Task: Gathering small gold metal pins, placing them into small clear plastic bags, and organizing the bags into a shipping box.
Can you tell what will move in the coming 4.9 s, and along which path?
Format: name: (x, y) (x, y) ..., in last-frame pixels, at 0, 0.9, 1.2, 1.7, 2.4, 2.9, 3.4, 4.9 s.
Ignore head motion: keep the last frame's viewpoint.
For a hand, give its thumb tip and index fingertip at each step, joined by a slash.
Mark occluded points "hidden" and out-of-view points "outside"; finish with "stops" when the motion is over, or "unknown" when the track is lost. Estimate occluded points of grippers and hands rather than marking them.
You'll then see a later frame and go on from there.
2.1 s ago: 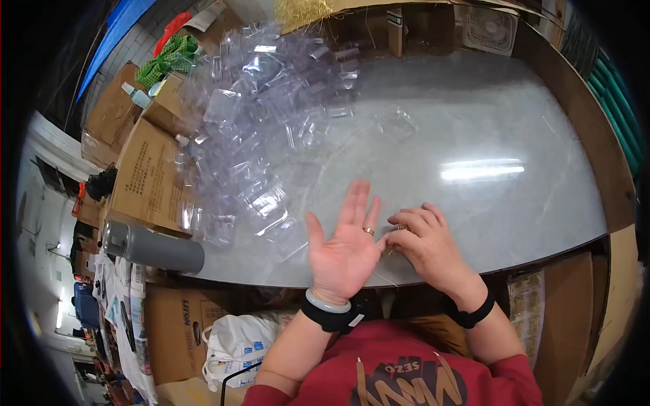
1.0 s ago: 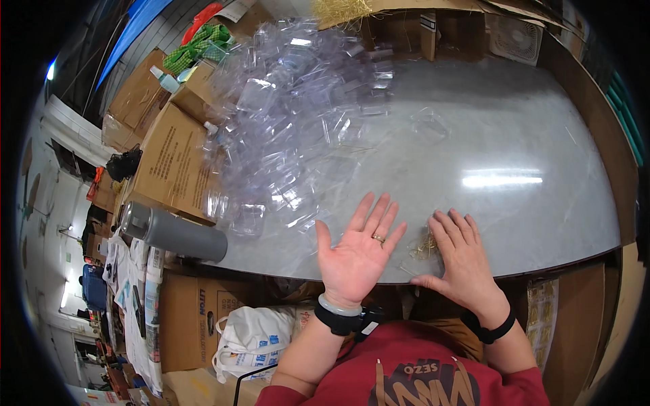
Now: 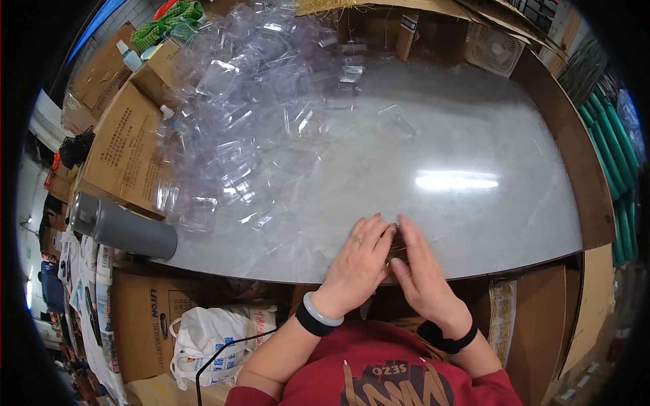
small bundle of gold pins: (397, 247) (376, 253) (378, 255) (388, 249) (379, 252) (377, 254) (381, 248) (404, 250)
left hand: (391, 267)/(393, 226) (376, 269)/(372, 233) (386, 279)/(382, 230) (378, 267)/(385, 226) (371, 275)/(370, 228) (379, 272)/(374, 233) (379, 266)/(374, 229) (384, 262)/(394, 221)
right hand: (395, 263)/(401, 221) (393, 268)/(385, 247) (395, 267)/(389, 248) (388, 273)/(397, 225) (394, 271)/(386, 236) (385, 266)/(382, 231) (389, 267)/(382, 230) (417, 260)/(416, 231)

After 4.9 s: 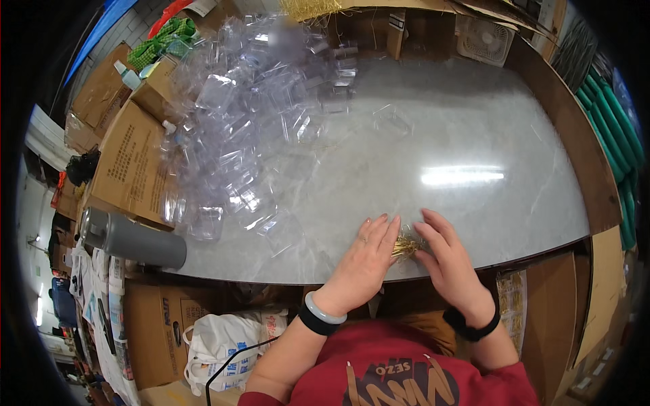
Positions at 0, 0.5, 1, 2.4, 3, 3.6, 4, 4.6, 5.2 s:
small bundle of gold pins: (406, 246) (407, 250) (393, 248) (415, 223) (413, 226) (410, 225) (378, 267) (378, 244) (389, 237)
clear plastic blister tray: (392, 122) (392, 122) (392, 122) (392, 122) (388, 124) (390, 311) (375, 295) (382, 248) (390, 238)
left hand: (388, 259)/(395, 218) (403, 271)/(394, 220) (389, 262)/(388, 214) (387, 208)/(383, 188) (368, 122)/(363, 126) (375, 310)/(372, 307) (377, 300)/(377, 280) (381, 267)/(380, 231) (386, 259)/(366, 213)
right hand: (420, 255)/(417, 226) (418, 261)/(407, 212) (400, 263)/(396, 227) (430, 233)/(422, 215) (426, 234)/(425, 218) (422, 238)/(417, 220) (396, 277)/(390, 257) (397, 257)/(387, 241) (393, 253)/(395, 214)

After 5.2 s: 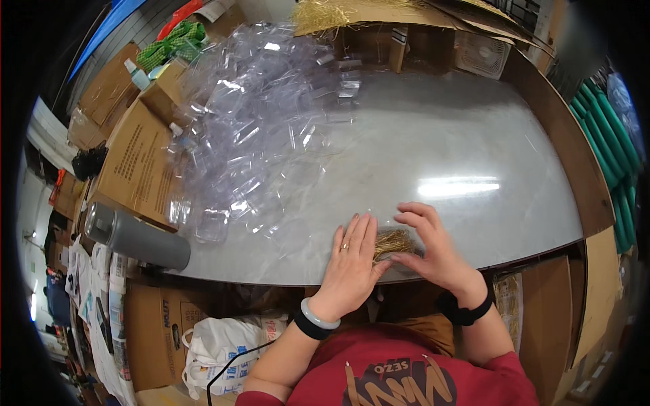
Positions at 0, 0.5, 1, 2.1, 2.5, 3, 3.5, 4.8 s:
left hand: (388, 262)/(370, 219) (390, 264)/(384, 226) (386, 267)/(385, 229) (389, 269)/(385, 229) (386, 268)/(386, 231) (386, 262)/(370, 228) (404, 264)/(383, 224) (401, 269)/(395, 233)
right hand: (396, 257)/(398, 219) (419, 249)/(423, 244) (411, 252)/(413, 230) (410, 239)/(406, 223) (405, 239)/(402, 227) (422, 250)/(429, 240) (416, 238)/(417, 230) (418, 236)/(412, 218)

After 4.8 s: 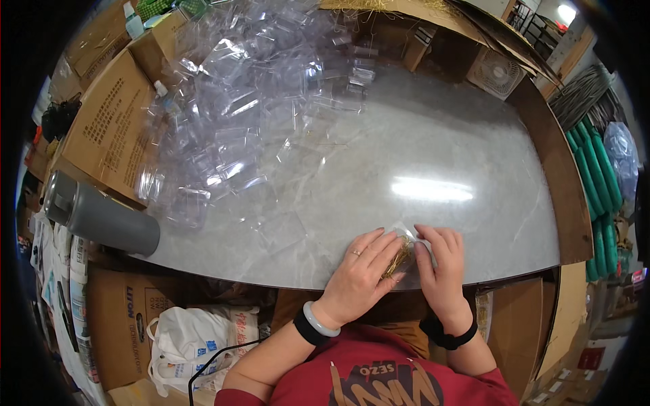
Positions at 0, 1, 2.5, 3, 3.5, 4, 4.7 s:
small bundle of gold pins: (397, 256) (392, 252) (403, 247) (394, 257) (408, 250) (415, 250) (409, 247)
clear plastic blister tray: (400, 255) (394, 254) (403, 246) (394, 255) (409, 251) (416, 248) (409, 247)
large tangled clump of gold pins: outside outside outside outside outside outside (443, 86)
left hand: (396, 276)/(397, 240) (383, 266)/(388, 232) (398, 272)/(385, 229) (393, 273)/(386, 236) (397, 270)/(391, 232) (401, 278)/(397, 240) (404, 274)/(394, 231)
right hand: (419, 245)/(417, 227) (390, 272)/(402, 235) (391, 274)/(413, 228) (394, 277)/(403, 234) (388, 58)/(403, 19) (341, 7)/outside (461, 92)/(455, 85)

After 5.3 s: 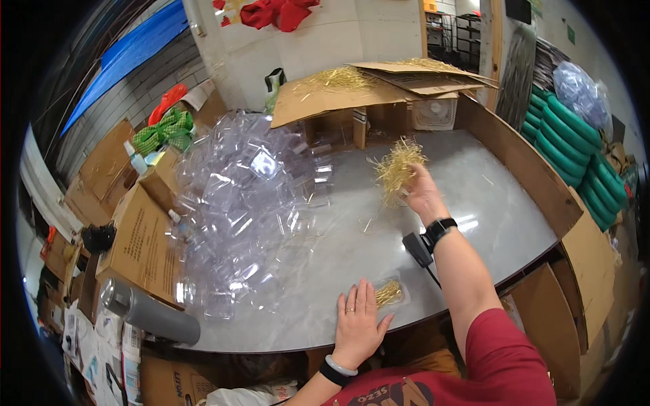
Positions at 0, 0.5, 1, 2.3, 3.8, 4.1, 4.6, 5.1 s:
small bundle of gold pins: (387, 294) (372, 298) (383, 298) (390, 295) (392, 296) (385, 296) (377, 297) (380, 299)
clear plastic blister tray: (388, 294) (373, 298) (384, 298) (391, 294) (393, 294) (386, 296) hidden hidden
large tangled clump of gold pins: (399, 167) (381, 150) (402, 152) (359, 143) (418, 128) (437, 123) (414, 154) (442, 150)
left hand: (389, 316)/(366, 287) (378, 321)/(355, 289) (385, 320)/(363, 289) (394, 317)/(374, 288) (395, 317)/(377, 289) (391, 320)/(373, 291) (377, 329)/(364, 295) (374, 328)/(360, 294)
right hand: (404, 165)/(398, 165) (387, 147)/(379, 148) (403, 153)/(401, 149) (370, 131)/(358, 136) (438, 120)/(430, 119) (446, 127)/(441, 122) (440, 143)/(431, 143) (443, 139)/(442, 136)

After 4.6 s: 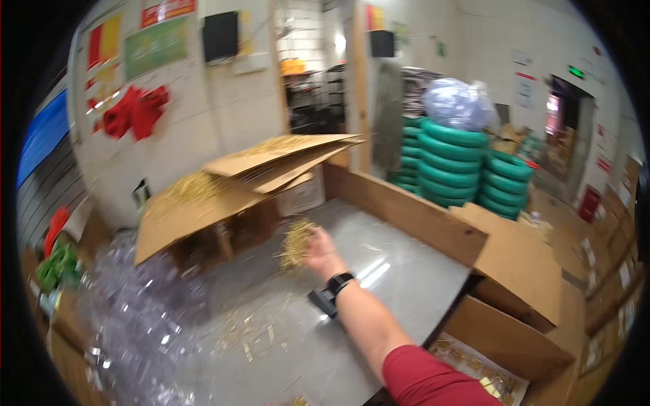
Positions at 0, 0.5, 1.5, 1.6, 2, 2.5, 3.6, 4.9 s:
large tangled clump of gold pins: (298, 244) (326, 230) (347, 212) (350, 211) (365, 240) (356, 260) (292, 249) (285, 284)
right hand: (323, 223)/(315, 224) (326, 217)/(324, 214) (349, 204)/(343, 200) (349, 212)/(346, 206) (378, 228)/(369, 226) (367, 246)/(362, 249) (299, 245)/(300, 224) (287, 284)/(280, 274)

